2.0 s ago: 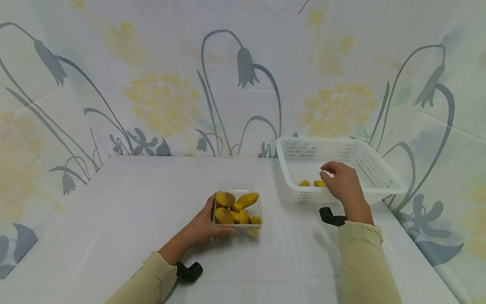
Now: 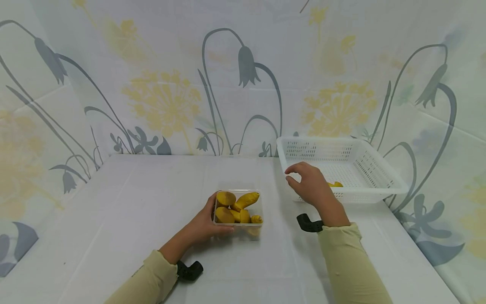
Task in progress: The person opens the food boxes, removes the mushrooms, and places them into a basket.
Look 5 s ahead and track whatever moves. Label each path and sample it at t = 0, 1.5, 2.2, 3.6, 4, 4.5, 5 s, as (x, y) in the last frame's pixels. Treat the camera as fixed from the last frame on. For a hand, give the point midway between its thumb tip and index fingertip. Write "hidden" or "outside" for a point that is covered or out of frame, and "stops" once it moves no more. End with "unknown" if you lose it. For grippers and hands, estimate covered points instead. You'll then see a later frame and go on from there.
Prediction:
right hand: (288, 176) (272, 184) (262, 191) (254, 198) (251, 200) (249, 202) (246, 205)

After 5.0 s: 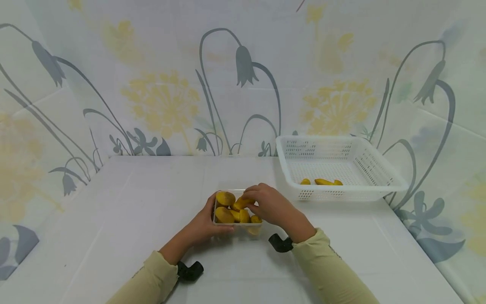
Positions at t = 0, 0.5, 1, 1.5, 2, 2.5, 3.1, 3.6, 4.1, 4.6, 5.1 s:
yellow mushroom: (244, 202) (243, 203) (243, 202) (244, 202) (246, 201) (250, 196) (254, 188) (264, 179) (275, 170) (286, 164) (292, 162)
right hand: (246, 205) (246, 204) (247, 200) (248, 198) (251, 196) (255, 191) (261, 184) (272, 176) (286, 168) (296, 162) (301, 162)

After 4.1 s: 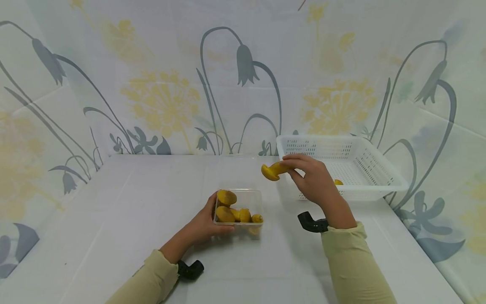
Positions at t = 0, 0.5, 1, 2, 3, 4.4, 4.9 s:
yellow mushroom: (276, 170) (286, 164) (293, 162) (302, 163) (314, 169) (308, 181) (308, 181)
right hand: (286, 167) (297, 162) (302, 161) (311, 162) (321, 166) (326, 168) (315, 168)

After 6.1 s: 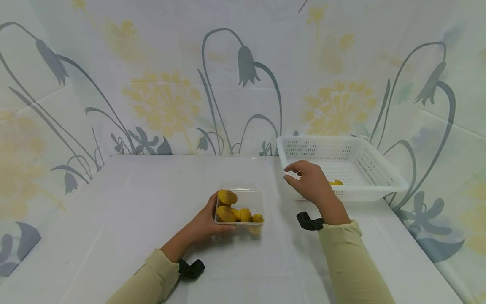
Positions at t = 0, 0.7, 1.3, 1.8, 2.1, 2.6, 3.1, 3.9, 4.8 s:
right hand: (287, 174) (268, 181) (257, 189) (249, 194) (244, 198) (236, 205) (228, 211) (222, 216) (221, 216)

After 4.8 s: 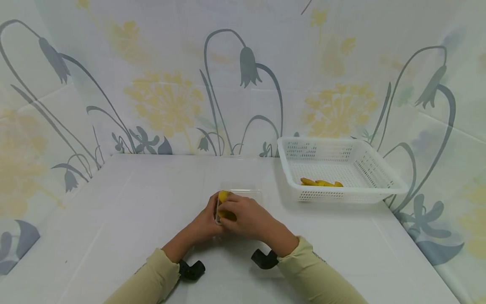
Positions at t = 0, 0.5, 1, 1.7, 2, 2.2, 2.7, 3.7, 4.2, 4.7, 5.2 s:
yellow mushroom: (227, 215) (231, 209) (234, 204) (237, 199) (241, 197) (244, 194) (255, 186) (282, 171) (295, 167) (307, 166) (317, 168)
right hand: (222, 217) (225, 210) (231, 202) (239, 192) (244, 188) (249, 184) (261, 176) (290, 161) (305, 156) (319, 155) (329, 157)

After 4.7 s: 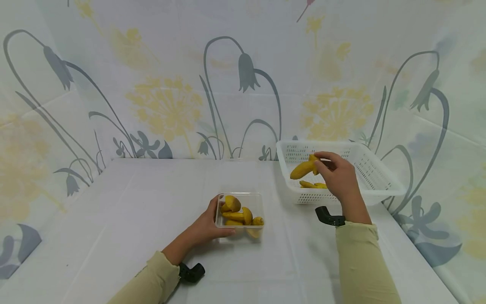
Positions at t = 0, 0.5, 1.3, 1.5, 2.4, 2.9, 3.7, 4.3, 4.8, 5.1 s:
yellow mushroom: (305, 168) (316, 170) (326, 177) (329, 178) (342, 183) (344, 188) stops
right hand: (316, 157) (326, 159) (335, 165) (337, 165) (345, 172) (344, 171) (332, 167) (318, 168) (307, 170) (301, 171)

